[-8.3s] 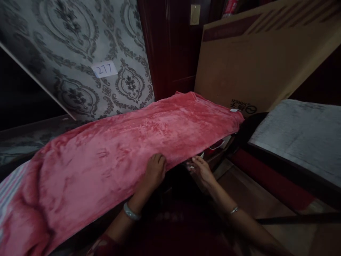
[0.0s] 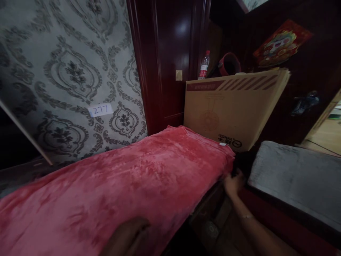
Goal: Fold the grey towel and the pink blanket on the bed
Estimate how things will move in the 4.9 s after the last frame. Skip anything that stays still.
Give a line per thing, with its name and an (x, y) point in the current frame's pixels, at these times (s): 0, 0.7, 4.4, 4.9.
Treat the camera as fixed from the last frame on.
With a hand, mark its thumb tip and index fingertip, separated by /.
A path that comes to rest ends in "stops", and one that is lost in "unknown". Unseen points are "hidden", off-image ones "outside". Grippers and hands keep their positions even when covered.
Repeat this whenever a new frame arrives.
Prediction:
pink fleece blanket: (120, 188) (144, 171) (133, 192) (140, 189)
left hand: (140, 223)/(147, 218) (143, 177)/(141, 168) outside outside
right hand: (224, 171)/(228, 167) (185, 147)/(182, 147) unknown

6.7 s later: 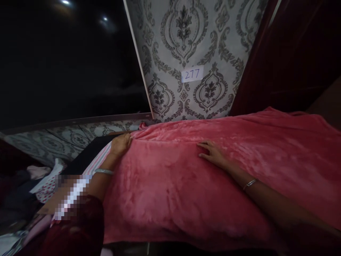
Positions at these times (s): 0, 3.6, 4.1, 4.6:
pink fleece blanket: (226, 174) (240, 161) (236, 162) (227, 163)
left hand: (131, 138)/(130, 140) (131, 90)/(124, 95) (147, 129)/(146, 132) (132, 156)/(128, 160)

